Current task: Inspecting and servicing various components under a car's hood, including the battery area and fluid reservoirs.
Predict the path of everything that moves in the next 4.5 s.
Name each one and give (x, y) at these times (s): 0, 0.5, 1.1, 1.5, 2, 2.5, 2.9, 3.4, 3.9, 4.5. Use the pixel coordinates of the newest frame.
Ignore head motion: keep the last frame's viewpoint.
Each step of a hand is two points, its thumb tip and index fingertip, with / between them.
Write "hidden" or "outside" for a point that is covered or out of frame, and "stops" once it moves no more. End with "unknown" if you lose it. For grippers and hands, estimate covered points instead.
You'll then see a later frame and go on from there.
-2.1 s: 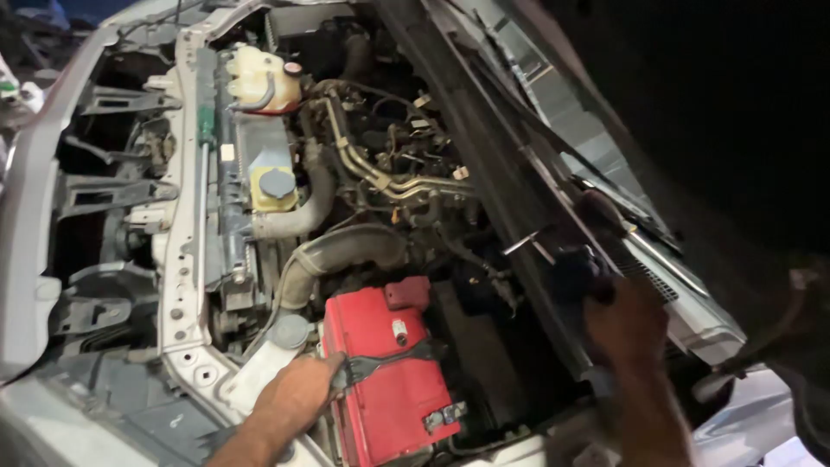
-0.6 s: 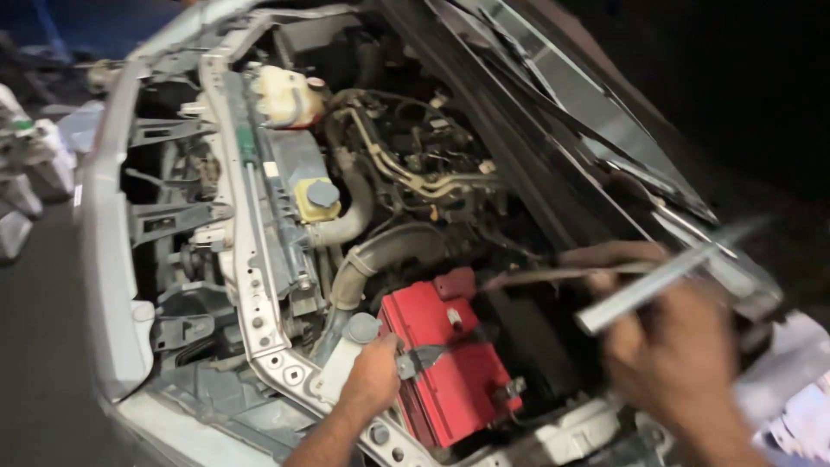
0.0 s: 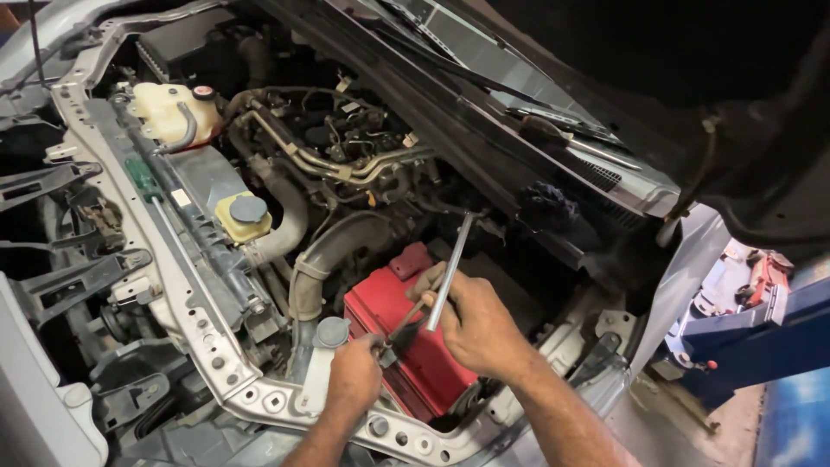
metal T-handle socket wrench: (425, 301) (420, 308) (405, 288) (424, 249) (420, 263) (420, 298) (408, 307) (402, 280) (447, 260) (509, 213)
left hand: (374, 348)/(383, 342) (367, 357)/(382, 341) (431, 243)/(421, 234) (476, 264)/(446, 248) (419, 244)/(433, 256) (457, 253)/(450, 273) (397, 287)/(430, 292) (419, 319)/(413, 322) (436, 289)/(437, 275) (508, 239)/(506, 229)
right hand: (424, 294)/(420, 292) (417, 300)/(415, 300) (435, 338)/(444, 314) (503, 389)/(515, 368) (501, 392)/(512, 370) (516, 328)/(539, 291) (410, 304)/(409, 271) (384, 296)/(368, 272) (441, 210)/(430, 212) (512, 200)/(511, 195)

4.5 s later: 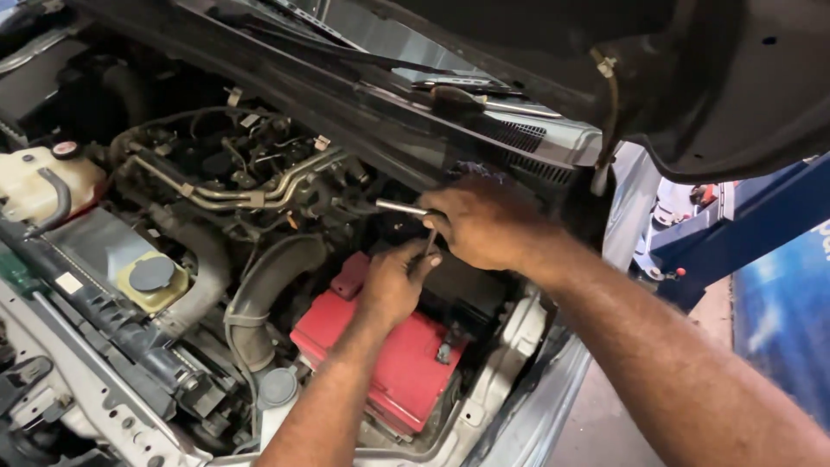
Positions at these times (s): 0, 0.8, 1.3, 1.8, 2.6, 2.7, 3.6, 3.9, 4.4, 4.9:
metal T-handle socket wrench: (432, 233) (407, 217) (440, 216) (409, 219) (436, 213) (441, 231) (440, 226) (441, 233) (449, 227) (443, 236)
left hand: (440, 258)/(436, 247) (431, 194)/(433, 205) (451, 205)/(445, 192) (433, 195)/(447, 192) (436, 245)/(438, 240) (437, 244)/(433, 240) (445, 246)/(440, 244) (448, 246)/(443, 246) stops
right hand: (427, 226)/(427, 217) (431, 217)/(411, 229) (473, 207)/(507, 147) (443, 232)/(409, 175) (459, 169)/(473, 122) (444, 208)/(432, 177) (428, 214)/(409, 195) (404, 197)/(435, 195) (415, 192)/(414, 161) (459, 228)/(422, 224)

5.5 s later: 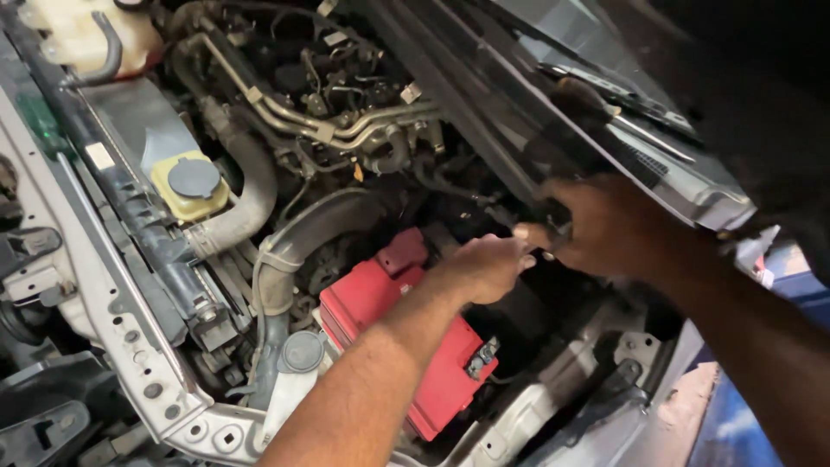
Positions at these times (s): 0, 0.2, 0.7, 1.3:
metal T-handle socket wrench: (538, 246) (528, 253) (407, 366) (412, 360)
left hand: (534, 262)/(521, 259) (508, 270)/(508, 262) (420, 377)/(414, 363) (414, 373)/(404, 358)
right hand: (528, 237)/(543, 196) (545, 277)/(530, 225) (457, 390)/(426, 360) (463, 370)/(412, 353)

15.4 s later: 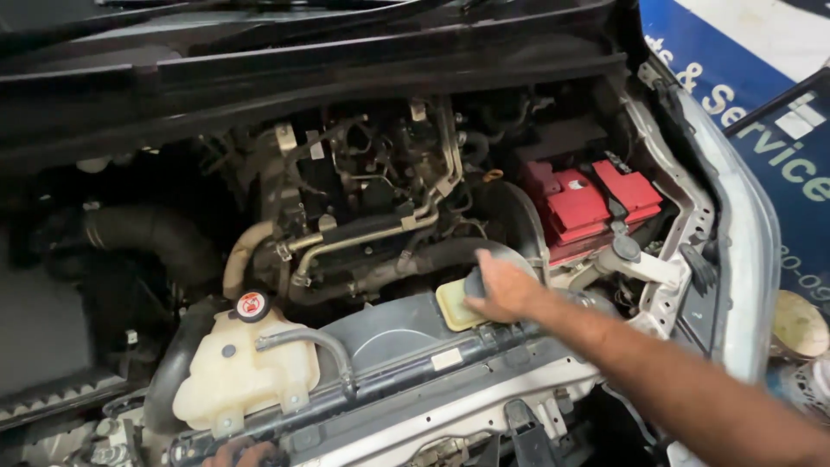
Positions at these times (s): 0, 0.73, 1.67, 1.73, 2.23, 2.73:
dark blue rag: hidden outside outside outside (272, 465) outside
grey reservoir cap with dipstick: (477, 285) (482, 293) (473, 281) (472, 279) (512, 285) outside
right hand: (471, 301)/(484, 264) (475, 322)/(477, 266) (484, 310)/(478, 275) (484, 309)/(477, 275) (508, 314)/(509, 257) outside

